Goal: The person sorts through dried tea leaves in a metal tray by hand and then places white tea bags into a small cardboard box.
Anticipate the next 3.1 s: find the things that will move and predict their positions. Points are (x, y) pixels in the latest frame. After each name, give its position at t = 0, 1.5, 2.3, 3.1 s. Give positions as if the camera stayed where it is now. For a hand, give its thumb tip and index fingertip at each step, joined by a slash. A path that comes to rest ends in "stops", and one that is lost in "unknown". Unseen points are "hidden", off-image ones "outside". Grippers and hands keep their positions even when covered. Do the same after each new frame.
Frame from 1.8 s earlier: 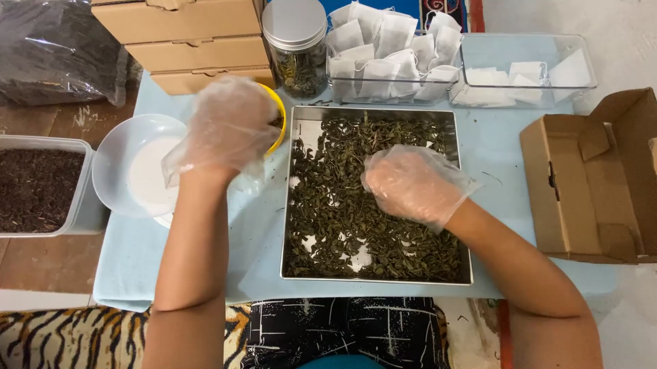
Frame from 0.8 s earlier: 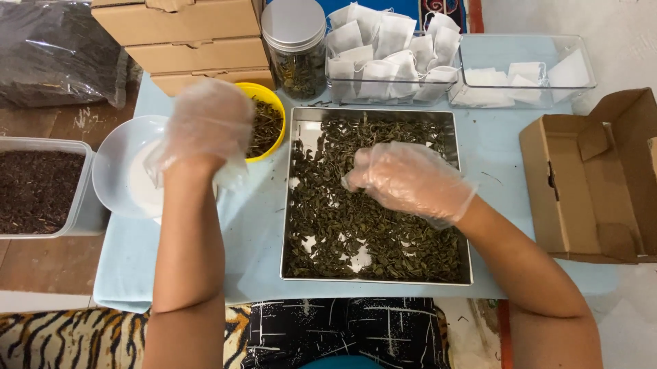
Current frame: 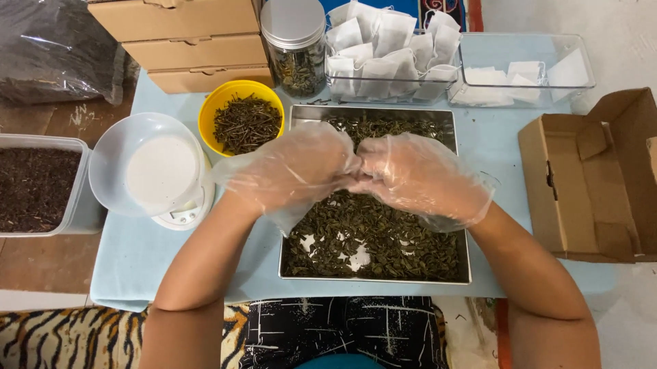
left hand: (343, 168)/(334, 172) (320, 155)/(286, 154) (326, 148)/(304, 151) (352, 136)/(343, 142)
right hand: (352, 185)/(356, 179) (362, 205)/(352, 218) (371, 184)/(368, 186) (371, 144)/(369, 141)

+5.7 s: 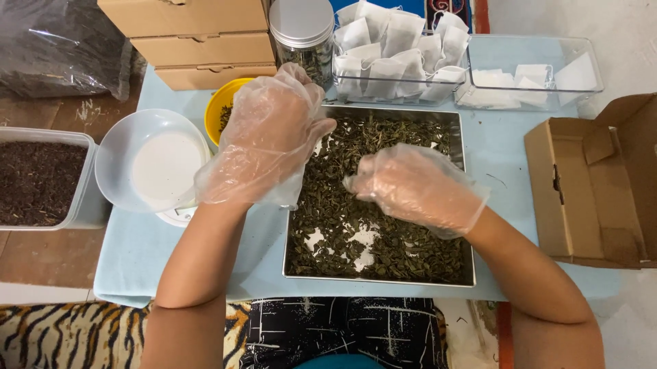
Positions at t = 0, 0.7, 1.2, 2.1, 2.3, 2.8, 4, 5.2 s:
left hand: (335, 125)/(294, 95) (350, 163)/(348, 171) (350, 143)/(343, 156) (364, 140)/(351, 151) (333, 121)/(331, 132) (290, 116)/(266, 105) (352, 118)/(333, 142) (345, 134)/(321, 132)
right hand: (378, 175)/(358, 184) (384, 184)/(379, 182) (390, 186)/(387, 186) (374, 150)/(371, 147) (378, 137)/(378, 138) (380, 137)/(375, 139) (376, 130)/(368, 124) (386, 144)/(379, 142)

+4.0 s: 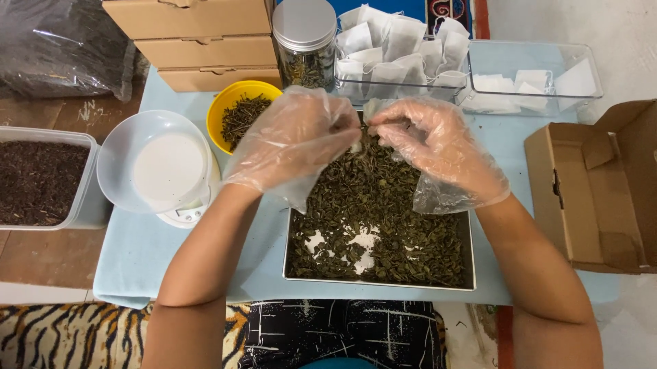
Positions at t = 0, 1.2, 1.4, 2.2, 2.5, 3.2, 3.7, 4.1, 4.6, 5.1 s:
left hand: (356, 122)/(337, 146) (348, 137)/(324, 135) (351, 144)/(327, 141) (361, 150)/(340, 141) (362, 146)/(339, 133) (347, 134)/(339, 144) (269, 100)/(252, 113) (361, 158)/(354, 160) (379, 141)/(364, 151) (355, 126)/(345, 139)
right hand: (380, 134)/(371, 128) (388, 148)/(382, 145) (388, 151)/(380, 146) (408, 165)/(407, 164) (410, 165)/(405, 166) (389, 173)/(383, 166) (391, 162)/(385, 160) (385, 156)/(385, 157) (386, 151)/(384, 152) (389, 142)/(383, 136)

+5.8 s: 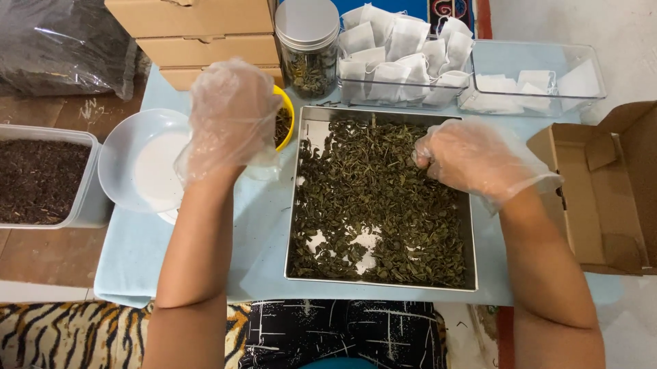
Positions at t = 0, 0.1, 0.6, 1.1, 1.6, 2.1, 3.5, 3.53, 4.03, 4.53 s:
left hand: (278, 93)/(246, 105) (286, 91)/(253, 108) (312, 109)/(278, 114) (315, 110)/(273, 112) (315, 123)/(301, 129) (383, 147)/(371, 165) (315, 132)/(305, 136) (331, 143)/(318, 145) (350, 183)/(335, 170) (360, 200)/(347, 151)
right hand: (441, 171)/(430, 173) (431, 172)/(435, 172) (412, 167)/(418, 176) (394, 135)/(400, 152) (398, 141)/(398, 150) (384, 155)/(388, 151) (411, 160)/(419, 142) (410, 164)/(415, 140) (386, 192)/(383, 182) (387, 215)/(368, 155)

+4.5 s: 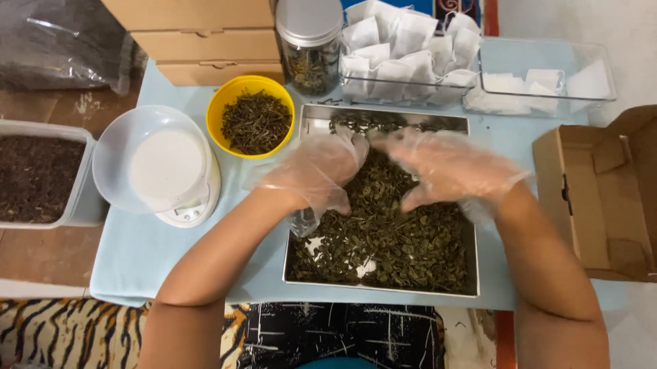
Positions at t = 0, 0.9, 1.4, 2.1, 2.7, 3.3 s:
dried green tea leaves: (378, 201) (383, 215) stops
left hand: (363, 204)/(351, 154) (347, 179)/(356, 134) (355, 163)/(367, 150) (387, 177)/(386, 152) (397, 173)/(380, 164) (393, 142)/(389, 124)
right hand: (391, 222)/(372, 159) (427, 196)/(426, 216) (425, 158)/(419, 148) (402, 174)/(413, 181) (404, 170)/(406, 173) (395, 157)/(414, 121)

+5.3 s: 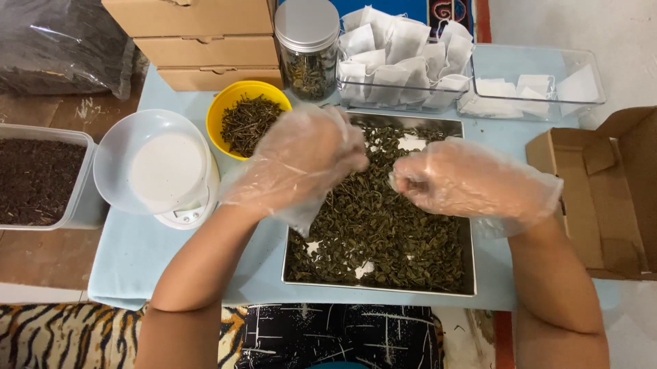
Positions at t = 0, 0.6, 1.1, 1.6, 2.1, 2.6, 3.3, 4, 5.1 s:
left hand: (368, 163)/(356, 164) (292, 137)/(286, 141) (328, 138)/(304, 123) (383, 167)/(363, 180) (276, 108)/(271, 126) (282, 129)/(265, 125) (335, 150)/(297, 117) (397, 167)/(366, 166) (341, 177)/(317, 166)
right hand: (414, 197)/(410, 201) (392, 172)/(389, 169) (406, 169)/(391, 166) (404, 170)/(399, 165) (442, 185)/(432, 180) (423, 185)/(429, 186) (433, 177)/(418, 165) (394, 176)/(412, 181) (416, 204)/(386, 158)

